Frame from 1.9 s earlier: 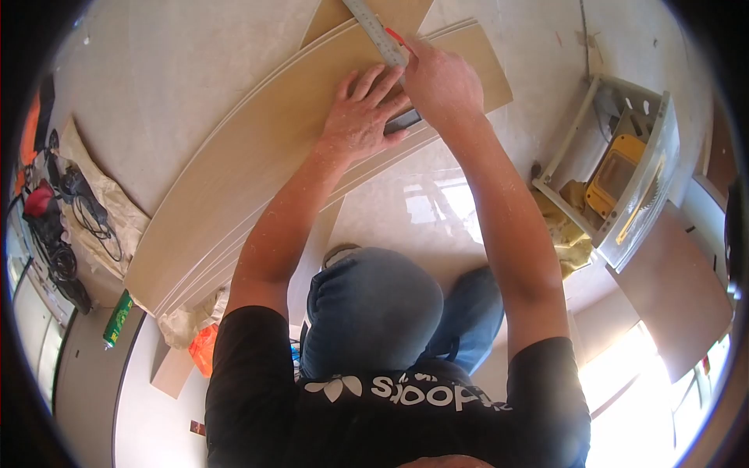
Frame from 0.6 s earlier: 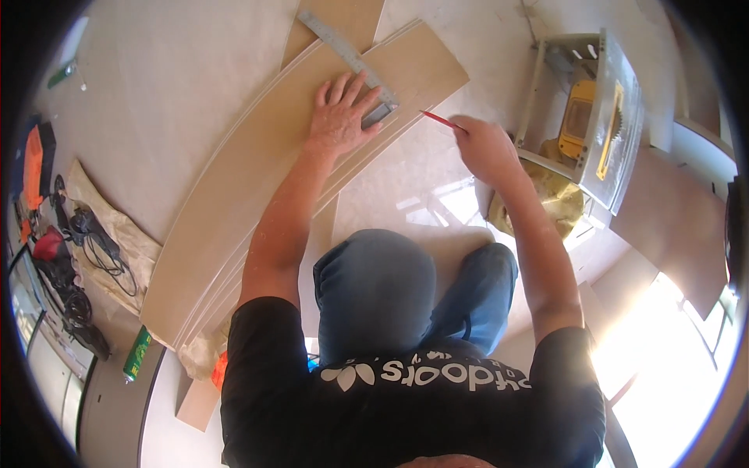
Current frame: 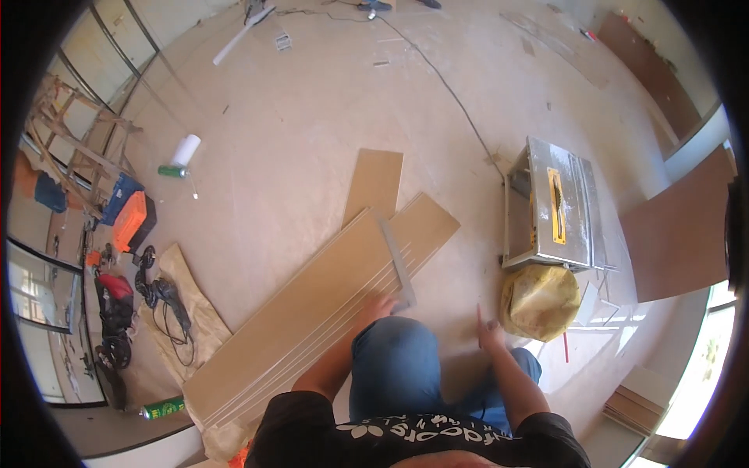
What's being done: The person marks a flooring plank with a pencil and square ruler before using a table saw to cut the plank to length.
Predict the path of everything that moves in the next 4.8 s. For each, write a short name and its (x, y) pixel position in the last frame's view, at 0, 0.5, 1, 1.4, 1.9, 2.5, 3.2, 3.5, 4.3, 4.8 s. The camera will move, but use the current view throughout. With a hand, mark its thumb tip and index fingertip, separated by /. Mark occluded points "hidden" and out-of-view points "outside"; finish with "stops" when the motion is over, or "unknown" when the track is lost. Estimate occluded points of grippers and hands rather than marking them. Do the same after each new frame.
metal square ruler: (398, 262) (438, 317) (438, 317) (438, 317) (438, 317) (438, 317) hidden hidden hidden hidden
left hand: (395, 312)/(395, 301) (370, 276)/(366, 277) unknown
right hand: (481, 327)/(486, 325) (528, 356)/(531, 355) (470, 302)/(474, 288) (436, 271)/(433, 253) (506, 200)/(499, 190) (586, 422)/(584, 425) unknown

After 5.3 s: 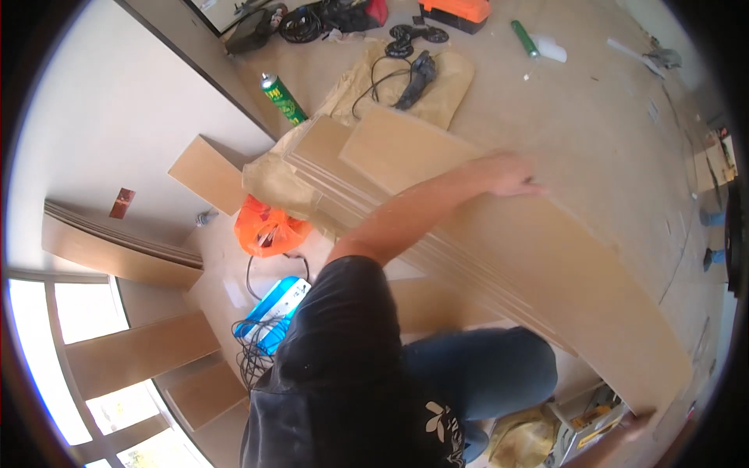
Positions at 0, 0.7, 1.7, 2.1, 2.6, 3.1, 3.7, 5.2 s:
metal square ruler: hidden hidden (484, 348) (529, 331) (533, 302) (536, 302) (537, 305) (537, 310)
red pencil: hidden hidden (507, 400) (520, 396) (523, 386) (536, 379) (546, 370) (568, 345)
long tan flooring plank: (538, 246) (464, 252) (491, 269) stops
left hand: (539, 194)/(520, 186) (458, 210)/(458, 195) (474, 342)/(479, 338) (513, 339)/(522, 337) (515, 333)/(528, 328) (524, 341)/(546, 332) stops
right hand: (657, 414)/(656, 403) (551, 337)/(548, 330) (494, 400)/(494, 406) (507, 399)/(505, 402) (508, 390)/(507, 393) (519, 386)/(519, 388) (529, 384)/(531, 381) (551, 362)/(556, 358)

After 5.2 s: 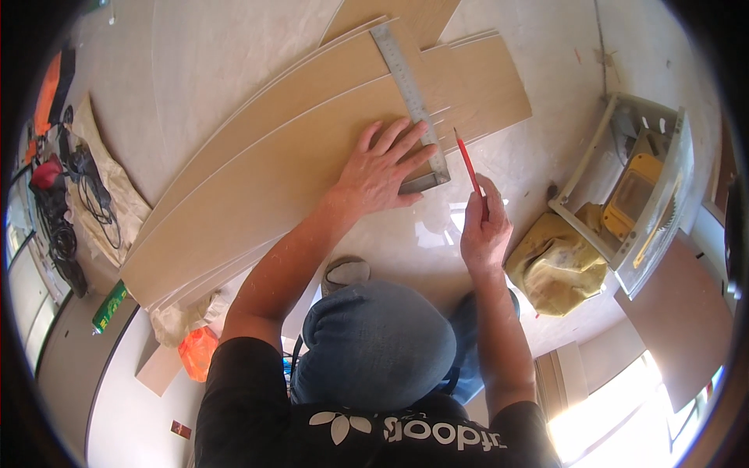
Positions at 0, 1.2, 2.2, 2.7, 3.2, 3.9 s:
metal square ruler: (415, 101) (409, 94) (411, 94) (413, 101) (415, 104) (411, 159)
red pencil: (468, 166) (431, 92) (426, 90) (443, 134) (454, 173) (491, 231)
left hand: (417, 196)/(434, 148) (414, 193)/(430, 148) (414, 193)/(428, 149) (414, 192)/(431, 148) (414, 191)/(429, 149) (387, 240)/(394, 226)
right hand: (477, 195)/(480, 177) (444, 115)/(442, 101) (443, 115)/(439, 102) (464, 163)/(459, 150) (473, 202)/(470, 194) (487, 245)/(490, 246)

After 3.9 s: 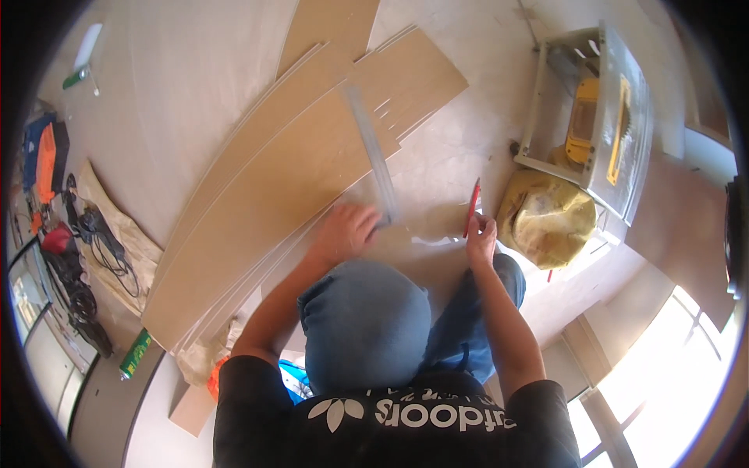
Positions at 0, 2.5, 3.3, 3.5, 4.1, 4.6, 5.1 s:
metal square ruler: (376, 157) hidden hidden hidden (436, 255) (440, 254) (373, 113)
red pencil: (473, 205) hidden hidden hidden (486, 226) (489, 224) (504, 226)
long tan flooring plank: hidden (326, 115) (274, 206) (272, 206) (277, 173) (264, 198) (264, 198)
left hand: (374, 233)/(376, 218) (91, 221)/(124, 189) (175, 270)/(172, 273) (184, 256)/(180, 254) (286, 230)/(274, 200) (384, 279)/(387, 272) (366, 206)/(362, 191)

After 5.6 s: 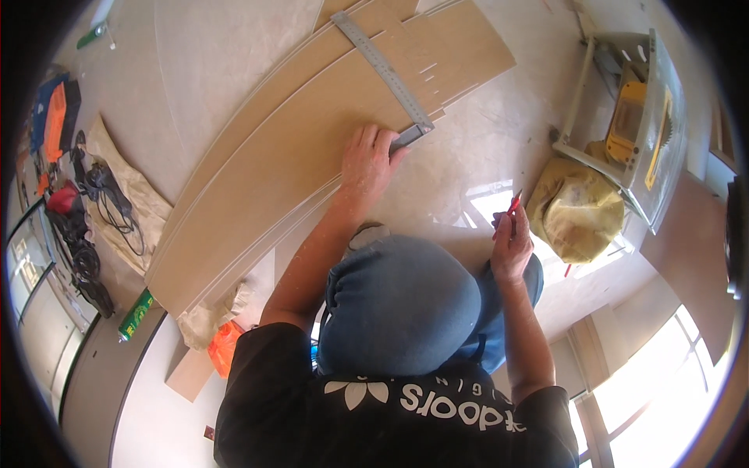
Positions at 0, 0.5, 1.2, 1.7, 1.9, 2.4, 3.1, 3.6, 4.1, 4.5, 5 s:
metal square ruler: (390, 77) (397, 67) (400, 65) (402, 64) (398, 59) (396, 58) (398, 60) (400, 63) (401, 63) (404, 93) (638, 296)
red pencil: (514, 208) (497, 175) (470, 125) (428, 69) (404, 40) (395, 36) (413, 57) (431, 76) (464, 130) (488, 136) (638, 313)
left hand: (404, 152)/(394, 136) (414, 144)/(414, 98) unknown
right hand: (507, 218)/(509, 206) (499, 204)/(505, 182) (487, 165)/(489, 148) (456, 101)/(453, 86) (431, 65)/(427, 57) (422, 62)/(418, 52) (446, 83)/(443, 79) (461, 109)/(456, 104) (486, 156)/(481, 148) (492, 172)/(495, 165) (607, 301)/(598, 295)

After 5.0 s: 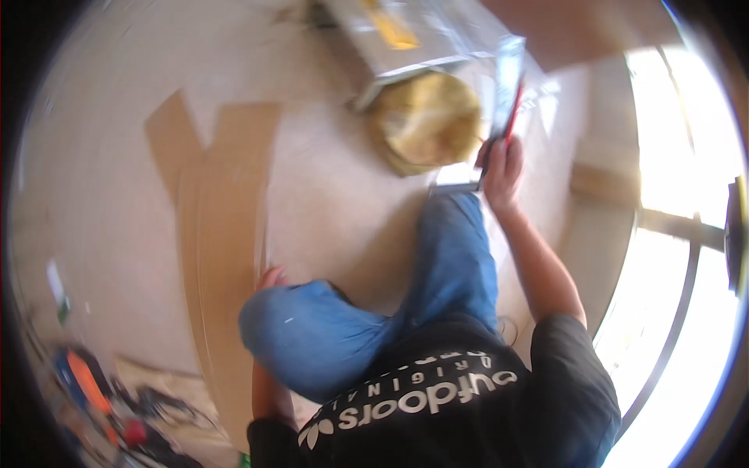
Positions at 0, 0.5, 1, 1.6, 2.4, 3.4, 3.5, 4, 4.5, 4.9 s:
metal square ruler: (501, 105) (525, 204) (527, 208) (531, 194) (531, 194) (531, 194) (531, 194) (531, 194) hidden hidden
red pencil: (513, 115) (529, 204) (532, 184) (532, 192) (532, 192) (532, 192) (532, 192) hidden hidden hidden
long tan flooring plank: (232, 252) (232, 252) (232, 252) (232, 252) (232, 252) (237, 322) (236, 321) (232, 332) (231, 331) (222, 323)
left hand: (284, 281)/(279, 270) (267, 342)/(261, 335) (296, 372)/(287, 366) (306, 221)/(301, 217) (298, 261)/(296, 260) (242, 332)/(246, 330) (242, 327)/(244, 323) (256, 319)/(252, 325) (249, 337)/(249, 337) (237, 347)/(235, 346)
right hand: (499, 144)/(490, 150) (521, 214)/(519, 217) (524, 193)/(527, 189) (406, 27)/(417, 10) outside (523, 221)/(525, 222) (517, 233)/(518, 234) (517, 181)/(517, 182) (521, 182)/(520, 181) (506, 167)/(505, 165)

